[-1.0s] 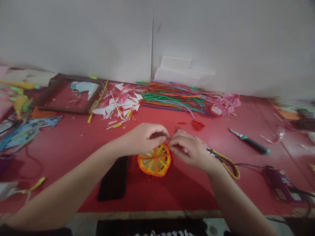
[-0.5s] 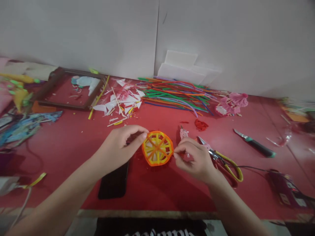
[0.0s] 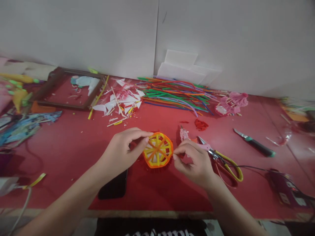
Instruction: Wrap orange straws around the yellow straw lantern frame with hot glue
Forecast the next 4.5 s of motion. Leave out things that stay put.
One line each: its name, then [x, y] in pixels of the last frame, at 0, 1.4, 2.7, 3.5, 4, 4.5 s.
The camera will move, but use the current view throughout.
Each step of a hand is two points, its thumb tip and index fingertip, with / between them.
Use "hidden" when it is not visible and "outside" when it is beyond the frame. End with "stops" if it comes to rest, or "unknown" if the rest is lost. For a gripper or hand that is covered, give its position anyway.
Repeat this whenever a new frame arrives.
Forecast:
orange, yellow and red lantern frame: [158, 150] [157, 154] [159, 155] [157, 166] [157, 166] [156, 164]
left hand: [149, 139]/[153, 136] [152, 138]/[153, 141] [152, 147]/[148, 146] [166, 145]/[167, 140] [171, 143]/[170, 136] [172, 142]/[169, 136]
right hand: [176, 154]/[175, 158] [175, 153]/[174, 157] [178, 149]/[173, 151] [169, 146]/[167, 147] [176, 144]/[176, 137] [201, 147]/[198, 144]

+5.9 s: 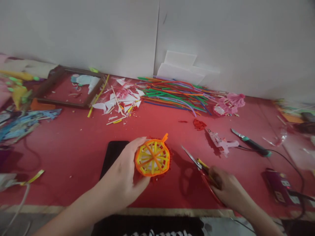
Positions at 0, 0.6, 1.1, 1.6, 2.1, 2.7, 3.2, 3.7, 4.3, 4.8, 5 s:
orange, yellow and red lantern frame: [153, 158] [158, 156] [159, 156] [159, 157] [159, 157] [159, 160] [155, 165] [155, 165] [155, 165] [155, 165] [153, 168]
scissors with yellow and red handles: [203, 168] [198, 175] [192, 167] [190, 167] [190, 166] [194, 153] [188, 143] [185, 141] [164, 113] stops
short orange pipe cleaner piece: [165, 138] [171, 137] [173, 137] [173, 137] [172, 137] [177, 125] [166, 130] [158, 123] [128, 116] stops
left hand: [145, 168]/[146, 141] [163, 172]/[152, 138] [165, 170]/[155, 139] [164, 171]/[155, 140] [162, 170]/[158, 140] [160, 174]/[158, 141] [159, 131]/[159, 121] [161, 125]/[162, 122] [130, 118]/[133, 118] [130, 142]/[136, 134] [160, 200]/[139, 150]
right hand: [207, 181]/[213, 182] [197, 188]/[204, 202] [192, 181]/[203, 198] [191, 180]/[198, 195] [187, 183]/[205, 191] [190, 160]/[200, 166] [191, 150]/[199, 147] [189, 148]/[195, 142] [162, 119]/[169, 120] [166, 131]/[163, 132] [169, 154]/[164, 152]

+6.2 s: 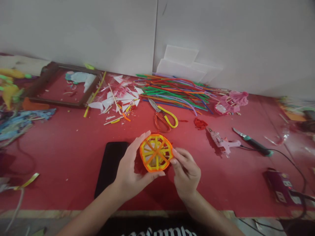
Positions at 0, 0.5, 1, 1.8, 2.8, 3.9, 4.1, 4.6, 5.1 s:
orange, yellow and red lantern frame: [157, 153] [157, 152] [159, 153] [160, 152] [165, 155] [164, 159] [165, 161] [165, 162] [162, 162]
left hand: [162, 172]/[144, 136] [158, 172]/[144, 136] [160, 173]/[150, 138] [141, 153]/[139, 133] [157, 148]/[157, 141] [155, 147]/[155, 145] [158, 149]/[155, 148] [153, 149]/[154, 152] [153, 150]/[151, 150]
right hand: [172, 159]/[173, 151] [182, 147]/[176, 144] [172, 144]/[168, 148] [173, 145]/[171, 150] [162, 141]/[156, 136] [163, 142]/[161, 140] [162, 144]/[159, 144] [166, 142]/[159, 147] [167, 143]/[164, 142]

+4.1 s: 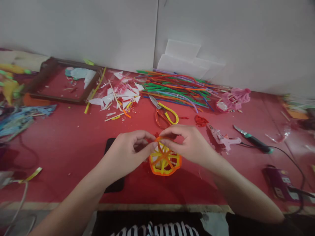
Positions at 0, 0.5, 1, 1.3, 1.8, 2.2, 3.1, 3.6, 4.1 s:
orange, yellow and red lantern frame: [165, 157] [165, 157] [162, 158] [162, 158] [163, 158] [164, 145] stops
long orange pipe cleaner: hidden hidden hidden hidden hidden hidden hidden [165, 83] [177, 29]
left hand: [158, 145]/[155, 144] [154, 145]/[154, 148] [153, 145]/[151, 146] [153, 145]/[151, 147] [153, 145]/[150, 147] [154, 136]/[150, 133] [170, 175]/[163, 127] [163, 181]/[160, 125] [164, 174]/[160, 124]
right hand: [162, 140]/[159, 140] [166, 138]/[159, 143] [168, 139]/[164, 138] [169, 146]/[166, 145] [169, 142]/[165, 144] [167, 125]/[164, 127] [161, 98]/[162, 95] [160, 84]/[160, 82] [184, 42]/[182, 45]

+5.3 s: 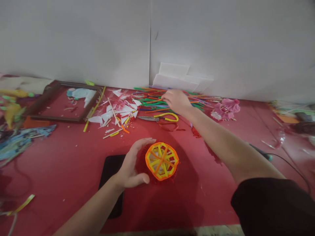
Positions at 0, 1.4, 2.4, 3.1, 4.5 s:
orange, yellow and red lantern frame: [162, 161] [162, 161] [163, 155] [159, 145] [167, 153]
left hand: [150, 183]/[149, 141] [129, 165]/[144, 143] [151, 186]/[143, 139] [157, 163]/[140, 134] [155, 154]/[148, 147]
right hand: [165, 101]/[162, 102] [149, 112]/[138, 96] [186, 161]/[172, 137] [189, 143]/[177, 134] [173, 154]/[170, 153]

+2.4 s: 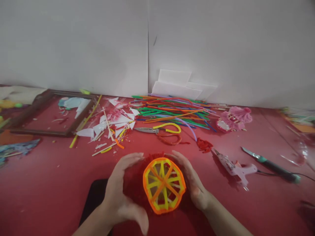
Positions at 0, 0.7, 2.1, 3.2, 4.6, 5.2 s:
orange, yellow and red lantern frame: [164, 185] [159, 170] [170, 181] [170, 178] [178, 173] [186, 166]
left hand: [148, 235]/[138, 159] [156, 193]/[135, 152] [154, 182]/[146, 168] [160, 193]/[153, 191] [131, 133]/[131, 119] [148, 216]/[149, 154]
right hand: [195, 193]/[175, 155] [197, 164]/[180, 150] [177, 178]/[173, 177] [180, 175]/[174, 173] [178, 174]/[178, 171] [185, 167]/[185, 167]

